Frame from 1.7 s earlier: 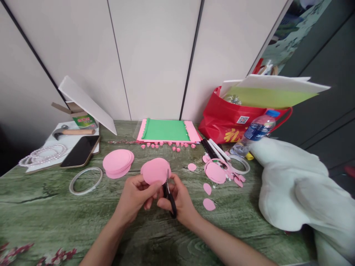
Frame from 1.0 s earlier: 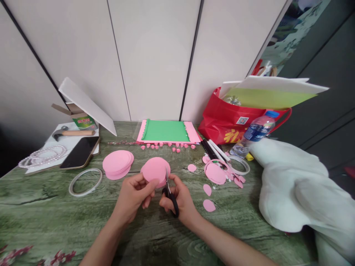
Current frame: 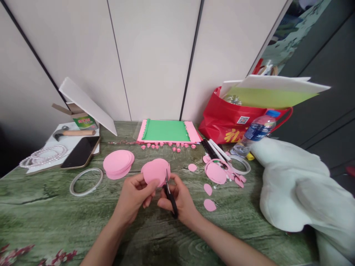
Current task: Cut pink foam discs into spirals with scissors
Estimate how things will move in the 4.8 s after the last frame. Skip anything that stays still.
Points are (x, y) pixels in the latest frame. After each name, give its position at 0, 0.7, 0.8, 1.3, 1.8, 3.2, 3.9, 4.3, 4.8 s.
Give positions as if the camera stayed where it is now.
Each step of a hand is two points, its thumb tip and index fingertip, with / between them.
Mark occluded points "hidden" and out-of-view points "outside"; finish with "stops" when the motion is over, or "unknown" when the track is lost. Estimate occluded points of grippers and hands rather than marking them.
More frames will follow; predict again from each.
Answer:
left hand: (160, 180)/(156, 187) (155, 174)/(152, 184) (155, 175)/(154, 183) (160, 183)/(156, 189) (158, 177)/(154, 185) (160, 179)/(155, 186) (161, 180)/(158, 189) stops

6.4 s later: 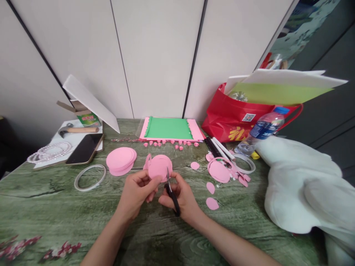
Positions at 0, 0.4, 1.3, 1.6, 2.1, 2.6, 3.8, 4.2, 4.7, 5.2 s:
left hand: (162, 177)/(158, 185) (160, 173)/(156, 181) (161, 177)/(157, 182) (159, 174)/(155, 181) (161, 175)/(159, 189) (163, 180)/(157, 194) (159, 175)/(158, 189) (163, 179)/(158, 195) (158, 175)/(157, 187) (155, 172)/(157, 179)
right hand: (157, 202)/(165, 179) (157, 199)/(165, 181) (156, 204)/(165, 180) (156, 202)/(165, 181) (157, 201)/(162, 182) (156, 204)/(164, 178) (156, 203)/(162, 182) (158, 205)/(164, 178) (157, 204)/(165, 179) (156, 206)/(163, 190)

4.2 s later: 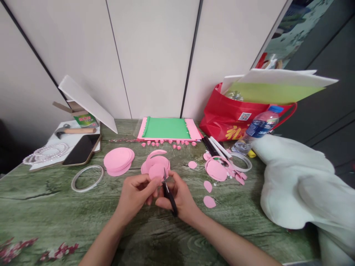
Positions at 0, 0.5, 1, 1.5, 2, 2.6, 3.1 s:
black-handled scissors: (168, 192) (168, 192) (166, 192) (168, 190) (182, 174) (167, 156) hidden
small pink foam piece: hidden hidden hidden hidden (148, 168) (149, 200) (150, 198)
left hand: (159, 179)/(155, 194) (155, 175)/(154, 187) (152, 172)/(154, 178) (157, 176)/(156, 186) (146, 169)/(144, 181) (150, 197)/(144, 202) (146, 197)/(143, 200)
right hand: (155, 204)/(161, 177) (154, 203)/(162, 178) (153, 205)/(160, 189) (155, 201)/(164, 183) (170, 171)/(178, 168) (170, 157)/(163, 151) unknown

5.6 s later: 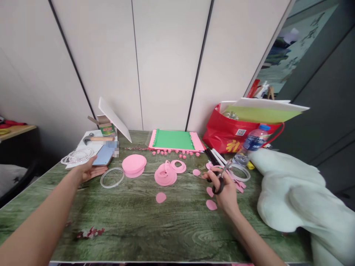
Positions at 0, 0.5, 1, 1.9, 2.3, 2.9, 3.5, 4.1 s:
black-handled scissors: (220, 178) hidden hidden (189, 169) (189, 169) (189, 167) stops
left hand: (102, 156)/(103, 160) (138, 161)/(138, 161) (165, 175)/(170, 160) (153, 168)/(160, 159) (153, 167)/(160, 161) (138, 160)/(141, 157) (129, 153)/(130, 151) (121, 154)/(120, 154)

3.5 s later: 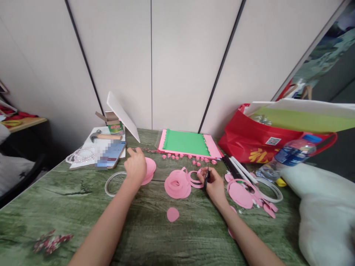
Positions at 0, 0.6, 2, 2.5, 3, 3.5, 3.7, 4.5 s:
black-handled scissors: (207, 177) (207, 177) (209, 180) (205, 181) (211, 179) (214, 179) (215, 181) (203, 183)
left hand: (138, 156)/(138, 154) (128, 156)/(127, 154) (181, 178)/(179, 170) (170, 168)/(167, 164) (170, 170)/(168, 165) (176, 176)/(174, 171) (176, 177)/(174, 173) (174, 170)/(170, 166)
right hand: (198, 174)/(201, 171) (197, 174)/(201, 171) (198, 177)/(201, 173) (196, 179)/(196, 174) (204, 174)/(206, 172) (207, 173)/(210, 172) (207, 174)/(210, 173) (193, 178)/(196, 175)

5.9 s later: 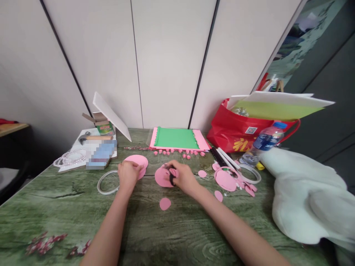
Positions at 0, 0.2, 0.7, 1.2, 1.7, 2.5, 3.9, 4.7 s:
black-handled scissors: (171, 177) (165, 181) (200, 204) (229, 185) (212, 174) (192, 178) (192, 188) (192, 190)
pink foam disc: (164, 175) (171, 174) (171, 174) (171, 174) (171, 174) (171, 174) hidden hidden
small pink foam piece: (165, 203) (165, 203) (197, 187) (205, 186) hidden hidden hidden hidden
pink foam disc: hidden (134, 163) (134, 163) (134, 153) (163, 162) (168, 160) (175, 166) (177, 168)
right hand: (167, 177)/(166, 170) (161, 183)/(158, 180) (195, 214)/(188, 196) (217, 189)/(216, 182) (206, 170)/(208, 167) (182, 180)/(182, 175) (184, 192)/(184, 185) (183, 190)/(186, 190)

